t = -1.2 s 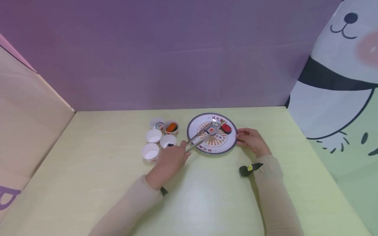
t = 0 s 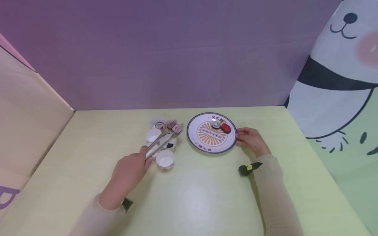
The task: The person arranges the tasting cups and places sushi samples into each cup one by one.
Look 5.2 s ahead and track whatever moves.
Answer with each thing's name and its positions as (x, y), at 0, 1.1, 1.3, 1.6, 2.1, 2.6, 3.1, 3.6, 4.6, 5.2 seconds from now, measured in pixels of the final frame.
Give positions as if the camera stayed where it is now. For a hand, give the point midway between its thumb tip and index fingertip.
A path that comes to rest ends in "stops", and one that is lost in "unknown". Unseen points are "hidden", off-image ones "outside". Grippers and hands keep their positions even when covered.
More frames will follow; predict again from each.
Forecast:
metal tongs: (160, 143) (142, 144) (142, 145) (142, 145) (142, 145) (141, 143) (164, 141) (186, 136) (202, 136) (205, 133)
sushi roll with orange center: (175, 128) (155, 131) (155, 132) (155, 133) (155, 136) stops
left hand: (151, 156) (131, 161) (131, 161) (131, 161) (132, 161) (132, 160) (154, 155) (176, 147) (193, 144) (197, 141)

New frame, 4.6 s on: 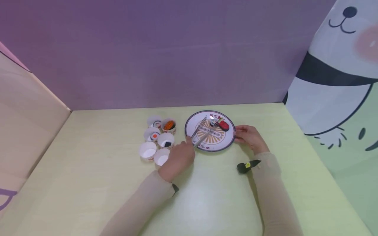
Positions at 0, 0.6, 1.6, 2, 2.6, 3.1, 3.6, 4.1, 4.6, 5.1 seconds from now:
metal tongs: (200, 134) (203, 132) (205, 131) (203, 133) (192, 137) (171, 139) (155, 146) (139, 154) (131, 161) (125, 165)
sushi roll with green center: (214, 123) (214, 123) (213, 122) (214, 123) (206, 127) (189, 125) (175, 129) (159, 134) (151, 139) (147, 146)
left hand: (191, 143) (195, 140) (196, 139) (195, 141) (184, 145) (161, 148) (147, 156) (131, 166) (121, 173) (115, 177)

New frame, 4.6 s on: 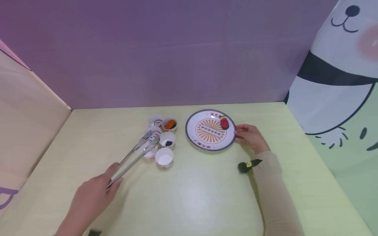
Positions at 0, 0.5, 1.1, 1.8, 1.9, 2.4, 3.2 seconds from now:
metal tongs: (132, 160) (126, 164) (126, 164) (130, 153) (135, 150) (159, 140) (201, 132)
sushi roll with green center: (152, 138) (148, 145) (148, 147) (150, 150) stops
left hand: (122, 173) (116, 176) (116, 175) (121, 164) (125, 161) (149, 149) (190, 144)

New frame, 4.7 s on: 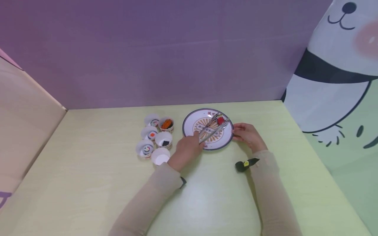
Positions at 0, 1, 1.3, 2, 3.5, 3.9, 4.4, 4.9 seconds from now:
metal tongs: (210, 130) (210, 130) (210, 130) (206, 132) (169, 149) (152, 148) (135, 154) (129, 157)
red-topped sushi: (221, 121) (219, 121) (219, 121) (219, 123) (193, 143) (179, 142) (166, 146) (160, 151)
left hand: (202, 137) (199, 139) (199, 137) (195, 142) (154, 158) (137, 159) (122, 163) (115, 165)

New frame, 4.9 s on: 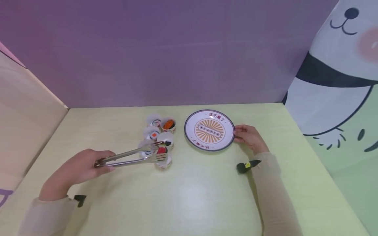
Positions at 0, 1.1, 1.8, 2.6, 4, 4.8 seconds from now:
metal tongs: (131, 157) (135, 157) (134, 157) (132, 146) (116, 133) (127, 136)
left hand: (118, 164) (121, 164) (121, 164) (120, 157) (110, 144) (121, 149)

